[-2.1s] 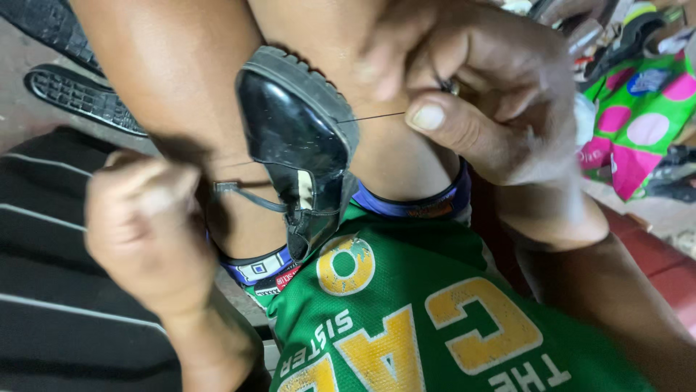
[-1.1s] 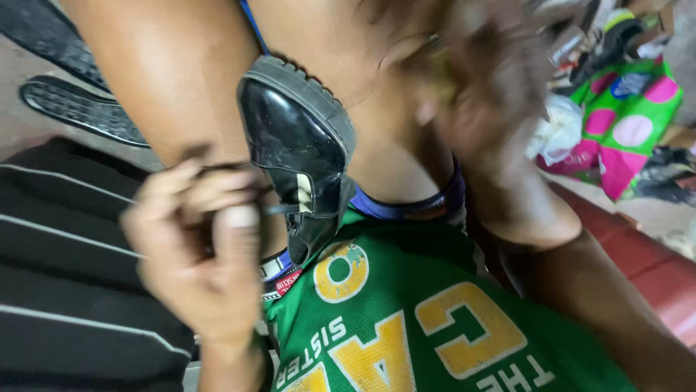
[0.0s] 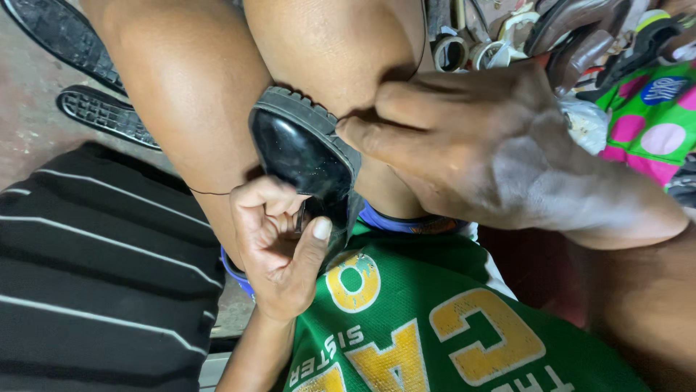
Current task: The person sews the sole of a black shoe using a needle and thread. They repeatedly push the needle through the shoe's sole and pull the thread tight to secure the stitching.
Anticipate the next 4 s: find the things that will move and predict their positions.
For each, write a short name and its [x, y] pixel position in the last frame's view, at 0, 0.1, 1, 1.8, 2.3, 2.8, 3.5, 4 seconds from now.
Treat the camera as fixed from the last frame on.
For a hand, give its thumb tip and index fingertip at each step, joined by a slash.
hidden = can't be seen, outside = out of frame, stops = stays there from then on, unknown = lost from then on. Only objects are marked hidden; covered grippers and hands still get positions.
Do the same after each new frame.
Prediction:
black strap shoe: [310, 169] [311, 171] [305, 165] [313, 163] [308, 158] [317, 165] [324, 157] [324, 156]
sewing awl needle: [339, 134] [338, 133] hidden [338, 127] [345, 117] [401, 105] [424, 120] [353, 133]
black thread: [207, 193] [209, 194] [209, 185] [213, 184] [205, 187] [263, 175] [212, 195] [220, 185]
left hand: [326, 216]/[286, 190] [324, 219]/[290, 205] [296, 196]/[268, 197] [315, 203]/[284, 192] [292, 229]/[269, 210] [260, 194]/[232, 179] [309, 182]/[323, 186] [320, 173]/[327, 164]
right hand: [410, 147]/[363, 123] [396, 147]/[356, 128] [325, 135]/[343, 120] [362, 123]/[350, 115] [333, 126]/[331, 121] [381, 115]/[376, 116] [393, 136]/[382, 125] [393, 133]/[369, 124]

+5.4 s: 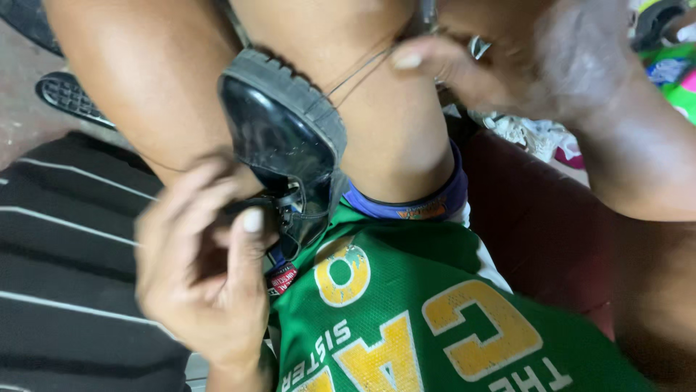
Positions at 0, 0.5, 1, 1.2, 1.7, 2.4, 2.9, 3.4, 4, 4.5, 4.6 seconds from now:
black strap shoe: [286, 147] [326, 141] [310, 132] [304, 97] [313, 128] [298, 136] [300, 142] [296, 148] [298, 174] [311, 125] [314, 123]
sewing awl needle: [474, 46] [397, 114] [452, 119] [345, 121] [354, 106] [367, 87] [432, 98] [366, 102] [303, 116] [358, 33] [354, 39]
black thread: [359, 74] [373, 65] [372, 138] [177, 141] [368, 158] [213, 161] [342, 8] [243, 174] [313, 1] outside [310, 1]
left hand: [255, 193]/[231, 168] [327, 94]/[313, 97] [322, 132]/[281, 63] [351, 145]/[286, 50] [383, 155]/[241, 37] [104, 182]/[102, 238] [273, 166]/[226, 141] [220, 168]/[210, 218] [285, 160]/[259, 188] [309, 175]/[253, 132] [318, 152]/[247, 95]
right hand: [413, 68]/[466, 35] [385, 154]/[421, 100] [401, 154]/[418, 138] [328, 129]/[341, 103] [422, 94]/[406, 62] [314, 128]/[301, 36] [417, 140]/[370, 26] [354, 122]/[367, 104] [257, 120]/[302, 125] [326, 63]/[343, 83] [348, 55]/[350, 69]

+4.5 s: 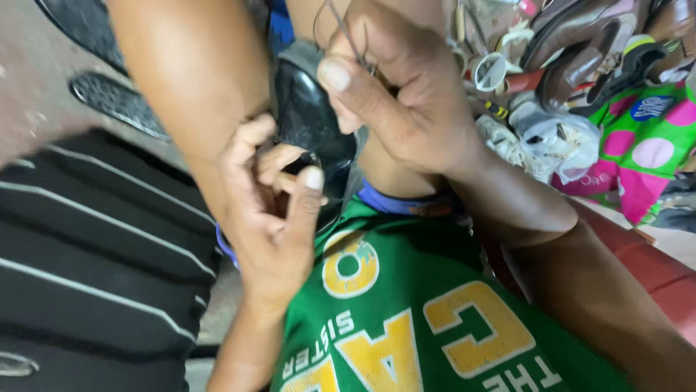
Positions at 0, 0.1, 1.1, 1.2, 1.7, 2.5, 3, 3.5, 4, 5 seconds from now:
black strap shoe: [313, 133] [316, 132] [305, 137] [305, 137] [304, 137] [297, 130] [303, 130] [298, 131] [317, 132] [316, 125]
sewing awl needle: [357, 49] [353, 54] [321, 95] [317, 90] [313, 87] [308, 83] [298, 92] [315, 81] [395, 71] [346, 107]
black thread: [320, 22] [315, 25] [200, 172] [200, 172] [200, 172] [200, 172] [200, 172] [200, 172] [216, 175] [200, 169]
left hand: [311, 179]/[260, 139] [320, 158]/[255, 105] [320, 160]/[246, 110] [320, 165]/[246, 117] [319, 169]/[254, 120] [307, 160]/[232, 109] [309, 162]/[245, 121] [299, 174]/[251, 130] [144, 192]/[129, 185] [313, 158]/[328, 149]
right hand: [329, 74]/[343, 92] [348, 68]/[350, 80] [379, 105]/[340, 86] [377, 105]/[333, 81] [349, 98]/[348, 90] [322, 81]/[323, 73] [318, 80]/[323, 76] [313, 92]/[314, 77] [378, 86]/[385, 81] [359, 105]/[363, 96]

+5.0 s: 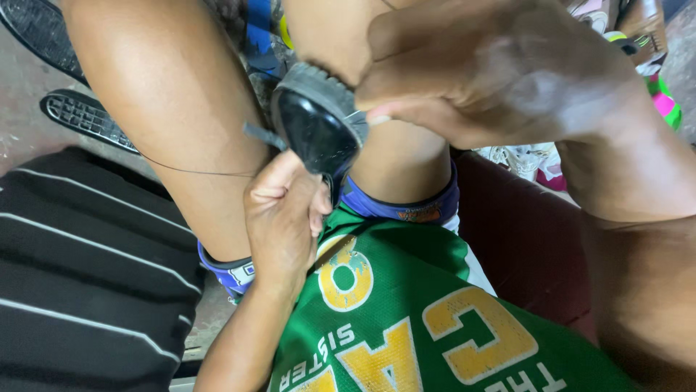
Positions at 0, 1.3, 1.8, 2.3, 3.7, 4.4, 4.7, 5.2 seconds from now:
black strap shoe: [320, 128] [312, 135] [303, 124] [289, 132] [308, 135] [323, 124] [301, 135] [294, 149]
sewing awl needle: [357, 113] hidden hidden [367, 73] [450, 136] [451, 96] [451, 78] [354, 103]
black thread: [201, 172] [201, 162] [189, 162] [192, 161] [375, 138] [376, 154] [378, 91] [200, 152]
left hand: [316, 162]/[331, 153] [308, 163]/[315, 156] [299, 152]/[312, 147] [271, 169]/[279, 152] [312, 145]/[285, 66] [386, 155]/[260, 16] [302, 179]/[223, 108] [119, 225]/[115, 266]
right hand: [370, 112]/[374, 103] [388, 114]/[373, 98] [368, 130]/[356, 83] [371, 106]/[416, 53] [403, 164]/[410, 156] [461, 46]/[459, 35] [416, 110]/[396, 58] [312, 143]/[302, 64]

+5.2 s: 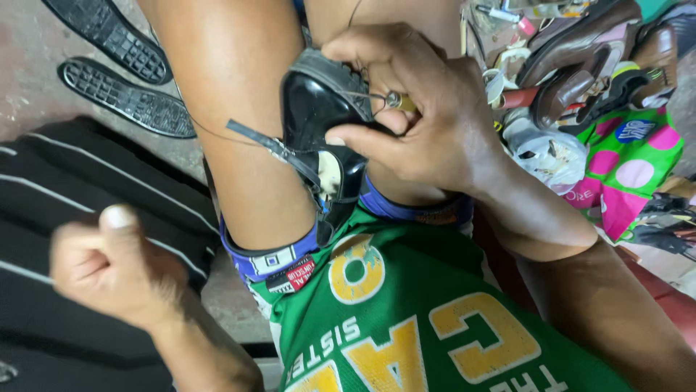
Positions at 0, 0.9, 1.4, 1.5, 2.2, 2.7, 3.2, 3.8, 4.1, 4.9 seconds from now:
black strap shoe: [324, 142] [321, 138] [323, 137] [335, 132] [331, 134] [332, 139] [340, 136] [368, 97] [364, 95] [357, 92]
sewing awl needle: [389, 100] [385, 98] [382, 100] [419, 107] [451, 83] [357, 81] [441, 62] [471, 108] [454, 107] [400, 83]
black thread: [223, 136] [232, 163] [246, 156] [259, 149] [383, 97] [334, 7] [222, 153] stops
left hand: [135, 202]/[125, 243] [137, 182]/[144, 198] [223, 154]/[201, 151] [265, 152]/[242, 130] [207, 169]/[222, 175] [288, 163]/[267, 190] [330, 162]/[268, 90] [381, 119]/[328, 56] [376, 121]/[324, 60] [370, 118]/[320, 65]
right hand: [339, 137]/[346, 57] [337, 138]/[337, 57] [360, 156]/[362, 32] [385, 162]/[382, 16] [389, 101]/[413, 95] [310, 85]/[346, 98] [439, 33]/[422, 80] [458, 101]/[447, 80] [434, 107]/[415, 82] [448, 104]/[426, 77]

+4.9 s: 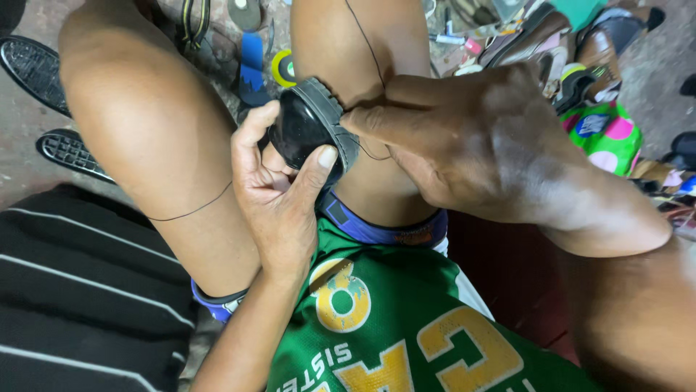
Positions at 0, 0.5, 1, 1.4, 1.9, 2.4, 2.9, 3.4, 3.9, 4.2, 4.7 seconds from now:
black strap shoe: [314, 133] [314, 134] [318, 131] [315, 138] [322, 143] [322, 163] [319, 154] [319, 159] [332, 153] stops
sewing awl needle: [343, 126] [338, 124] [349, 123] [357, 123] [366, 122] [425, 133] [418, 120] [421, 124] [377, 155] hidden hidden
black thread: [196, 209] [196, 209] [196, 209] [196, 209] [196, 209] [392, 168] [241, 188] [145, 214] [189, 202] [196, 193] [200, 184]
left hand: [330, 154]/[277, 113] [331, 150]/[281, 111] [333, 149]/[291, 111] [327, 143]/[289, 107] [304, 182]/[269, 139] [223, 204]/[187, 178] [271, 220]/[233, 184] [194, 234]/[214, 228] [324, 172]/[333, 169] [323, 173]/[332, 164] [329, 171]/[335, 183]
right hand: [390, 138]/[364, 119] [381, 127]/[354, 118] [367, 124]/[354, 117] [346, 113]/[346, 119] [374, 134]/[379, 122] [406, 145]/[400, 129] [401, 136]/[400, 124] [405, 136]/[403, 122] [409, 155]/[396, 151] [422, 155]/[414, 150] [416, 159]/[414, 151]

